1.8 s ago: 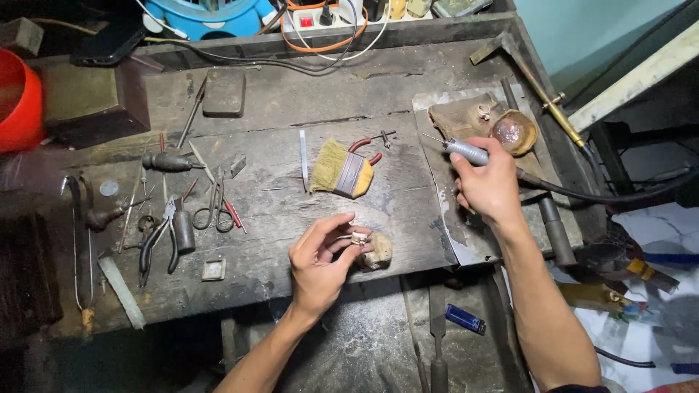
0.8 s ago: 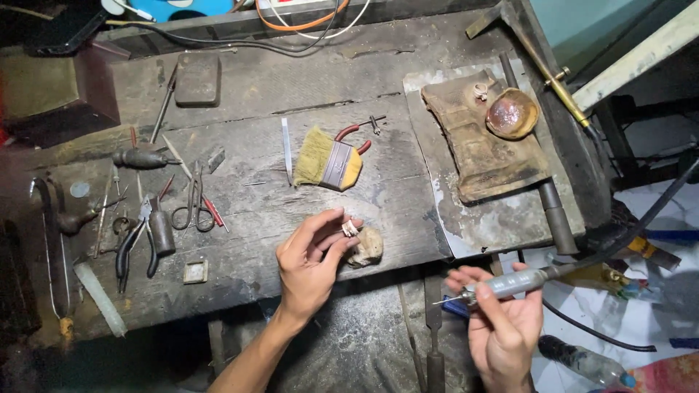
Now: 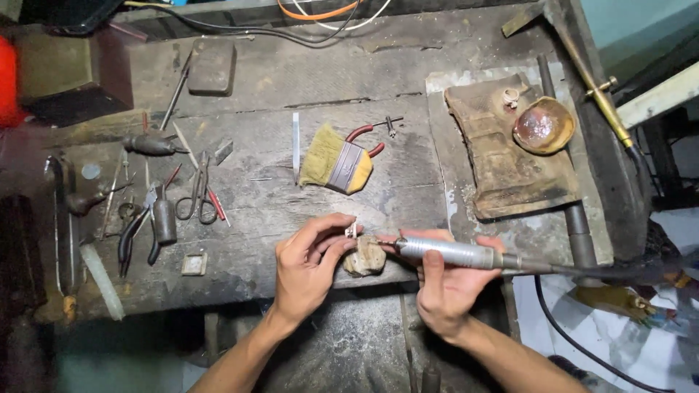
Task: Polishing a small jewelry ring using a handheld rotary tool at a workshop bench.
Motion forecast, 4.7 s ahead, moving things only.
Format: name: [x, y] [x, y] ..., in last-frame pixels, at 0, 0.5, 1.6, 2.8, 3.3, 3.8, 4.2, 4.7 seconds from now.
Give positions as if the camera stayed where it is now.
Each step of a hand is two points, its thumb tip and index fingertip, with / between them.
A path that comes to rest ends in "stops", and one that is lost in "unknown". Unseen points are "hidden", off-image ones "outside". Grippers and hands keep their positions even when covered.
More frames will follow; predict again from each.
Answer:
small silver ring: [352, 230] [358, 229] [354, 235] [357, 229] [362, 232] stops
left hand: [352, 241]/[349, 220] [353, 239]/[352, 218] [360, 241]/[354, 225] [355, 238]/[352, 218] [354, 238]/[356, 217] [358, 240]/[362, 219] stops

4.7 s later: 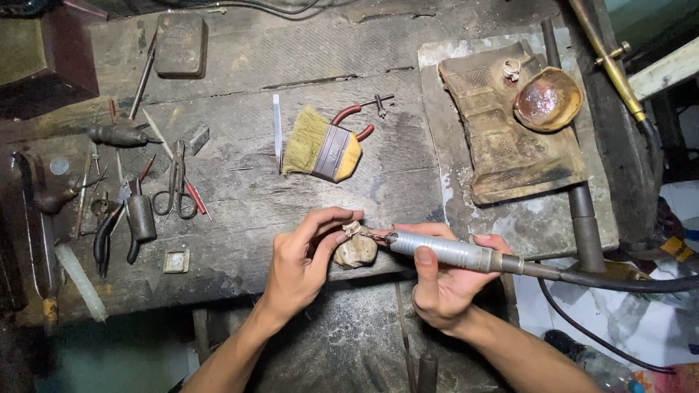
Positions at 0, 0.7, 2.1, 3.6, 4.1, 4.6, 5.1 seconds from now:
small silver ring: [353, 228] [367, 225] [364, 228] stops
grey rotary tool handpiece: [443, 251] [458, 243] [450, 249] [440, 257] [440, 253] [470, 259] [470, 254]
left hand: [341, 233]/[350, 214] [358, 232]/[361, 223] [356, 234]/[348, 235] [356, 234]/[351, 235] [357, 233]/[335, 240] [352, 230]/[345, 232] [352, 228]/[349, 222]
right hand: [418, 251]/[467, 244] [437, 238]/[485, 234] [426, 244]/[474, 239] [409, 244]/[466, 256] [404, 239]/[462, 245] [440, 253]/[494, 257] [445, 248]/[491, 255]

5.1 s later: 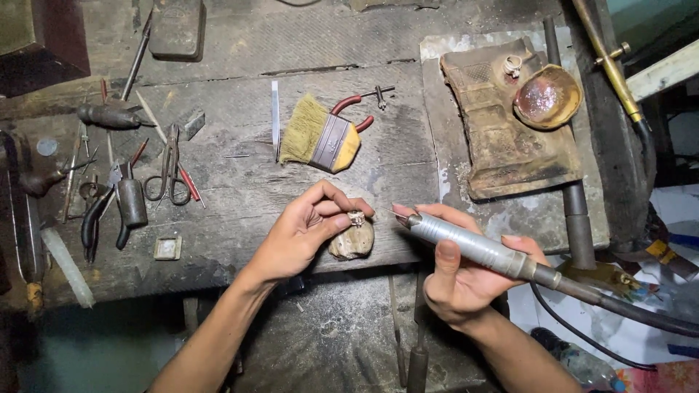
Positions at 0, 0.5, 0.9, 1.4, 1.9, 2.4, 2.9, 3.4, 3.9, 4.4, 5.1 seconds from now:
small silver ring: [356, 218] [360, 219] [360, 220] [360, 220] [340, 203] [361, 221] stops
grey rotary tool handpiece: [470, 246] [438, 247] [437, 246] [432, 249] [446, 249] [442, 251] [437, 250] [435, 254] stops
left hand: [349, 218]/[346, 213] [352, 223]/[338, 225] [353, 222]/[337, 226] [353, 221]/[351, 221] [342, 214]/[344, 193] [350, 224]/[361, 216] [349, 223]/[349, 225] stops
right hand: [444, 239]/[491, 247] [415, 242]/[458, 250] [415, 241]/[458, 246] [393, 237]/[422, 229] [415, 242]/[450, 230] [415, 245]/[435, 233] [408, 246]/[431, 236] [407, 247]/[431, 238] [389, 249]/[410, 235] [386, 249]/[405, 232] [385, 243]/[399, 231]

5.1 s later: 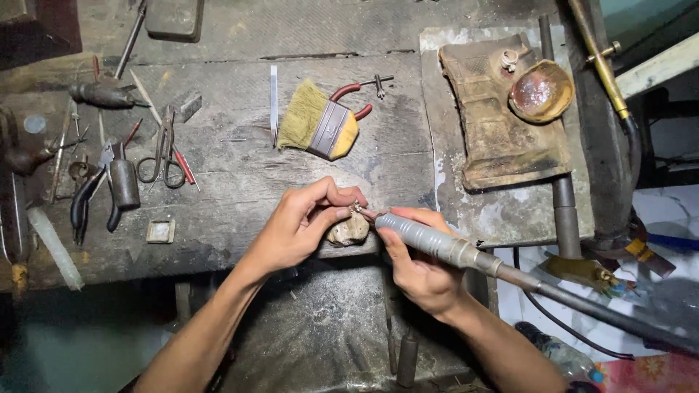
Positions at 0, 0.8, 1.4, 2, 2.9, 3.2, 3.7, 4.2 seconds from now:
small silver ring: [356, 207] [353, 206] [356, 205] [356, 205] [357, 206] [356, 205] [348, 198] [344, 199]
grey rotary tool handpiece: [426, 239] [448, 218] [435, 228] [431, 229] [430, 232] [431, 230] [448, 237] [441, 236]
left hand: [351, 210]/[347, 210] [349, 208]/[353, 199] [349, 210]/[349, 206] [350, 212]/[350, 210] [350, 211]/[348, 211] [350, 212]/[348, 210] [343, 206]/[344, 187] [343, 207]/[346, 187]
right hand: [383, 229]/[396, 217] [436, 216]/[461, 205] [398, 221]/[429, 218] [390, 220]/[409, 212] [382, 224]/[398, 214] [385, 221]/[397, 213] [412, 224]/[421, 216] [401, 226]/[412, 215]

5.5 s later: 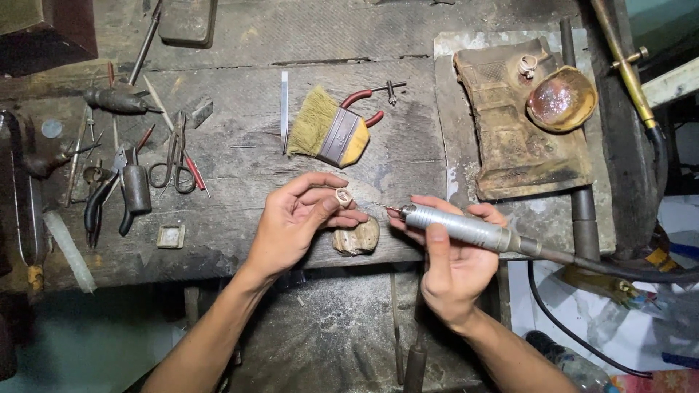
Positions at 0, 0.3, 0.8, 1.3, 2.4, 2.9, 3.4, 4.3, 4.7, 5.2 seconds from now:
small silver ring: [343, 198] [358, 214] [364, 214] [366, 216] [367, 217] [360, 214] [342, 195] [342, 200] [340, 204] [341, 206]
grey rotary tool handpiece: [459, 228] [452, 231] [449, 241] [439, 250] [441, 244] [464, 251] [462, 240] [467, 225] stops
left hand: [339, 201]/[345, 186] [354, 217]/[367, 201] [357, 220]/[358, 219] [352, 217]/[349, 220] [361, 220]/[355, 221] [353, 216]/[366, 200] [333, 198]/[342, 177] [345, 213]/[332, 168] [348, 217]/[330, 170] [352, 218]/[333, 170]
right hand: [434, 226]/[468, 213] [425, 229]/[440, 213] [419, 236]/[441, 222] [399, 243]/[422, 226] [392, 234]/[408, 224] [418, 235]/[435, 225] [418, 229]/[432, 214] [429, 219]/[463, 211] [432, 215]/[468, 207] [433, 214]/[471, 206]

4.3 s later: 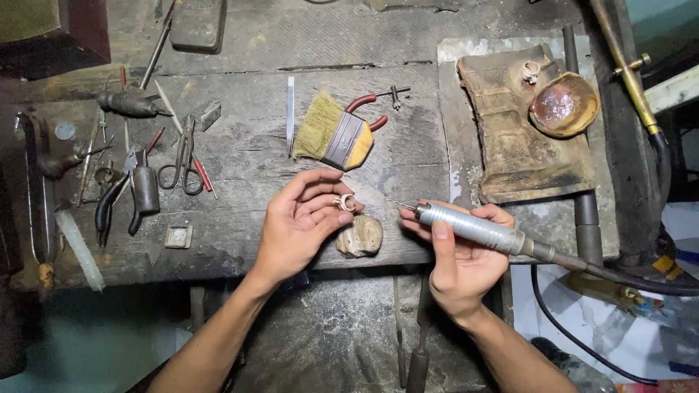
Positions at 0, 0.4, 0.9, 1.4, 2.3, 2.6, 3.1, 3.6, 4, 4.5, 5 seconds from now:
small silver ring: [346, 202] [344, 206] [346, 208] [355, 214] [364, 215] stops
grey rotary tool handpiece: [470, 228] [470, 226] [471, 224] [460, 232] [446, 252] [445, 251] [446, 251] [445, 243] [444, 242] [443, 242] [475, 252]
left hand: [349, 215]/[336, 171] [352, 219]/[335, 173] [355, 221]/[337, 173] [359, 223]/[357, 200] [355, 221]/[362, 215] [357, 223]/[363, 217] [357, 223]/[363, 218] [357, 221]/[358, 223] [355, 222]/[362, 220] [357, 219]/[358, 225] [359, 218]/[364, 215]
right hand: [432, 222]/[466, 214] [435, 218]/[470, 210] [436, 217]/[473, 209] [436, 231]/[463, 219] [412, 246]/[439, 236] [414, 244]/[440, 234] [412, 243]/[440, 235] [401, 239]/[418, 224] [402, 241]/[416, 223] [400, 241]/[412, 221] [433, 242]/[467, 228]

